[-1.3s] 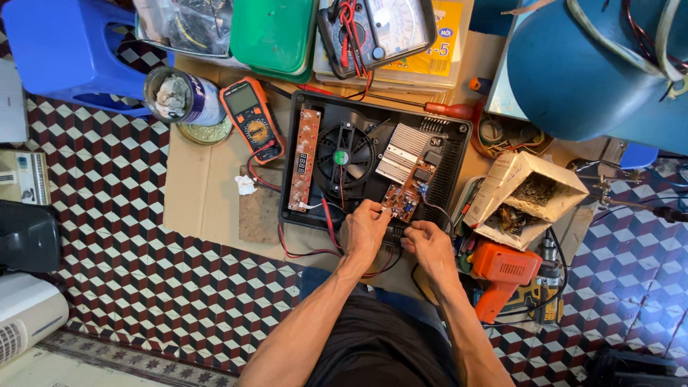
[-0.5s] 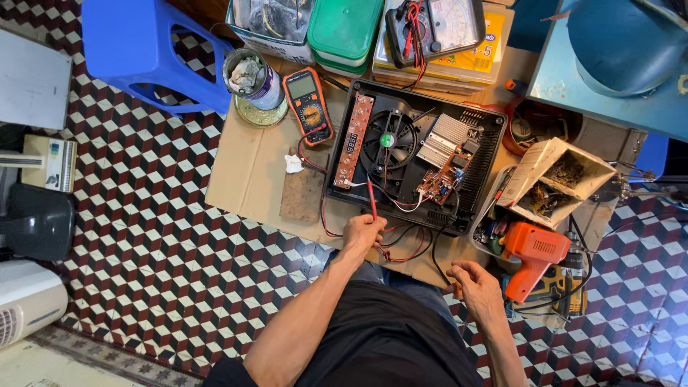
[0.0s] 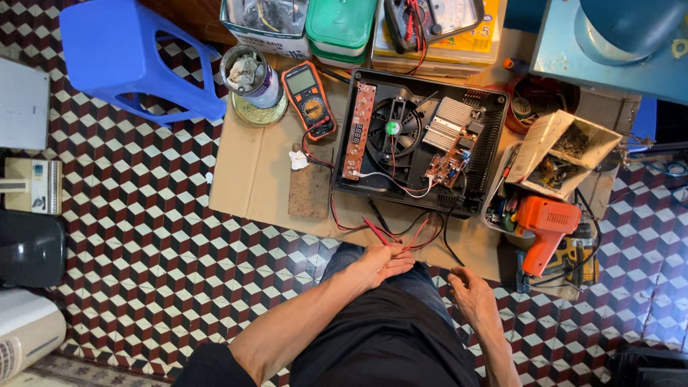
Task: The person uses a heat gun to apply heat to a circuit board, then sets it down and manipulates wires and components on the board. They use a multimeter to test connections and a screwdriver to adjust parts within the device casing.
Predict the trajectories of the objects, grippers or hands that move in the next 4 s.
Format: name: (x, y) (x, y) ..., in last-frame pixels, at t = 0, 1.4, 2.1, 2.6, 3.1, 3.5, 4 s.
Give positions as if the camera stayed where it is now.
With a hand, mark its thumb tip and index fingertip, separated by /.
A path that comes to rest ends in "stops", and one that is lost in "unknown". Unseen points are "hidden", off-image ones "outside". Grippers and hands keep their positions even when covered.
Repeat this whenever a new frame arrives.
red multimeter probe: (376, 231) (359, 207) stops
black power cord with plug: (591, 256) (580, 235) (607, 284) (560, 269) (579, 297) (563, 287) (585, 294)
left hand: (403, 242)/(409, 247) (400, 228)/(408, 234) (443, 234)/(442, 240) (603, 251)/(594, 245) (597, 256)/(586, 266) (615, 258)/(600, 259) (595, 288)/(581, 293)
right hand: (452, 276)/(453, 271) (586, 229)/(593, 225) (630, 265)/(617, 262) (565, 303)/(567, 290) (549, 316)/(540, 308) (563, 306)/(556, 300) (648, 321)/(659, 298)

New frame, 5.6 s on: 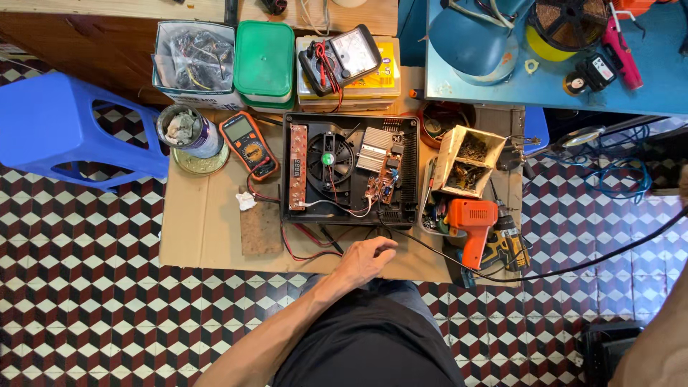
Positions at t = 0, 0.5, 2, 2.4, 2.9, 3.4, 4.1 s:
black power cord with plug: (581, 266) (620, 212) (588, 157) (589, 179) (618, 105) (560, 58) (540, 75)
blue desk lamp: (473, 38) (473, 38) (473, 38) (483, 28) (486, 29) (497, 27) (505, 23)
left hand: (391, 252)/(393, 243) (385, 196)/(390, 191) (493, 23)/outside (526, 13)/outside (518, 26)/outside (523, 36)/outside (529, 41)/outside
right hand: outside/(687, 132) outside (494, 124)/(490, 111) (521, 102)/(518, 101) outside outside outside

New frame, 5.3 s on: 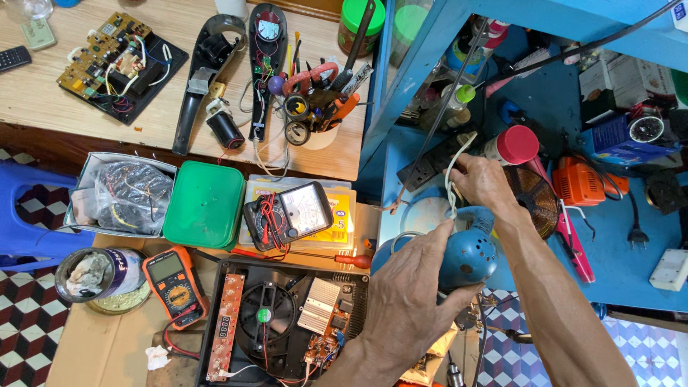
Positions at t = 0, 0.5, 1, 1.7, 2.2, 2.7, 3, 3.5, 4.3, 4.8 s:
black power cord with plug: (482, 322) (480, 354) hidden hidden outside stops
blue desk lamp: (451, 258) (459, 247) (411, 244) (410, 240) (400, 224) (433, 240) (433, 240) (433, 240) hidden hidden
left hand: (479, 295)/(445, 221) (480, 281)/(441, 219) (462, 276)/(440, 243) (460, 277)/(441, 255) (449, 255)/(428, 233) outside outside outside outside outside/(173, 360)

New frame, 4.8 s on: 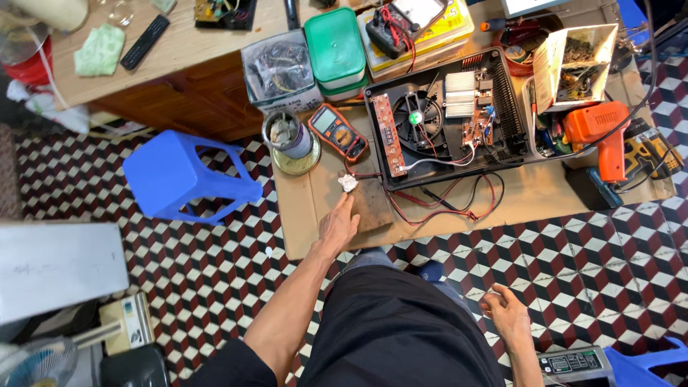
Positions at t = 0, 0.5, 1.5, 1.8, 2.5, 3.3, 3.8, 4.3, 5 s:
left hand: (357, 218)/(350, 197) (357, 225)/(354, 210) (362, 242)/(361, 236) (360, 244)/(361, 237) (360, 244)/(360, 238) (359, 244)/(357, 239) (359, 244)/(359, 239) (363, 246)/(365, 239) (361, 219)/(360, 219)
right hand: (488, 294)/(492, 286) (449, 285)/(455, 276) (436, 284)/(439, 278) (436, 280)/(439, 275) (435, 282)/(438, 277) (434, 281)/(438, 276) (433, 279)/(436, 273) (460, 267)/(453, 278) (583, 138)/(581, 140)

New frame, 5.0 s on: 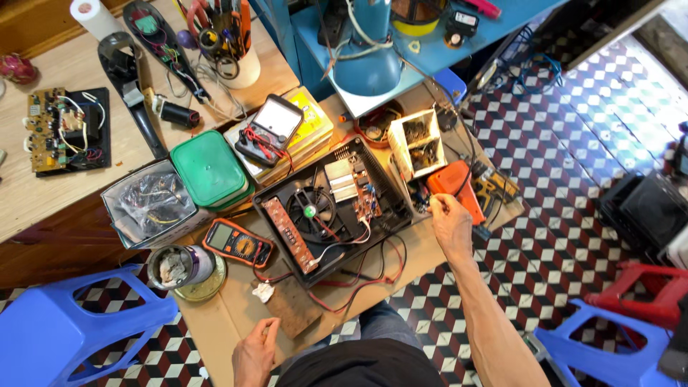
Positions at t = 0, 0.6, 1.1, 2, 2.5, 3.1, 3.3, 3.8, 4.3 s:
cream two-compartment box: (417, 144) (409, 152) (430, 135) (417, 141) stops
screwdriver with black and red handle: hidden hidden hidden (376, 159) (383, 218) (388, 277) (357, 307) (338, 298) (337, 293)
left hand: (279, 323)/(278, 321) (385, 186)/(385, 186) (394, 171)/(387, 181) (386, 162)/(378, 167) (387, 224)/(376, 218) (324, 325)/(320, 305) (297, 343)/(294, 320) (299, 346)/(297, 309) (297, 343)/(298, 308)
right hand: (435, 200)/(435, 199) (430, 157)/(433, 157) (447, 147)/(450, 154) (435, 148)/(439, 153) (428, 183)/(424, 204) (391, 288)/(375, 286) (351, 320)/(349, 311) (337, 320)/(348, 312) (338, 314)/(348, 305)

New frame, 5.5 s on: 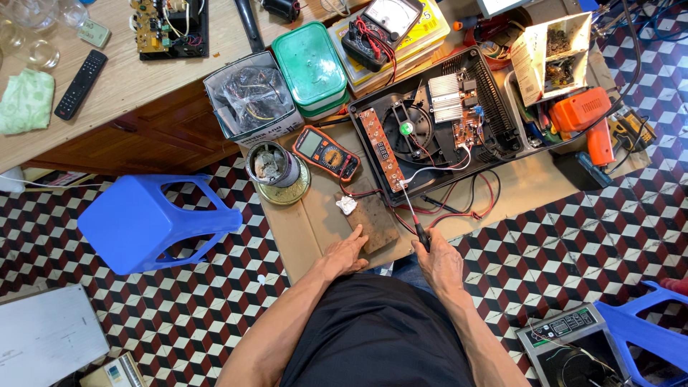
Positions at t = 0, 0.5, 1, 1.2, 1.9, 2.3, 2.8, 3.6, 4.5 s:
screwdriver with black and red handle: (416, 219) (423, 221) (429, 214) (429, 210) (438, 223) (433, 221) (431, 220) (427, 222) (419, 221)
right hand: (415, 242)/(424, 235) (419, 241)/(430, 238) (421, 234)/(425, 234) (436, 232)/(427, 231) (440, 251)/(426, 242) (431, 248)/(423, 246) (430, 246)/(422, 243) (424, 249)/(417, 245) (417, 248)/(412, 242)

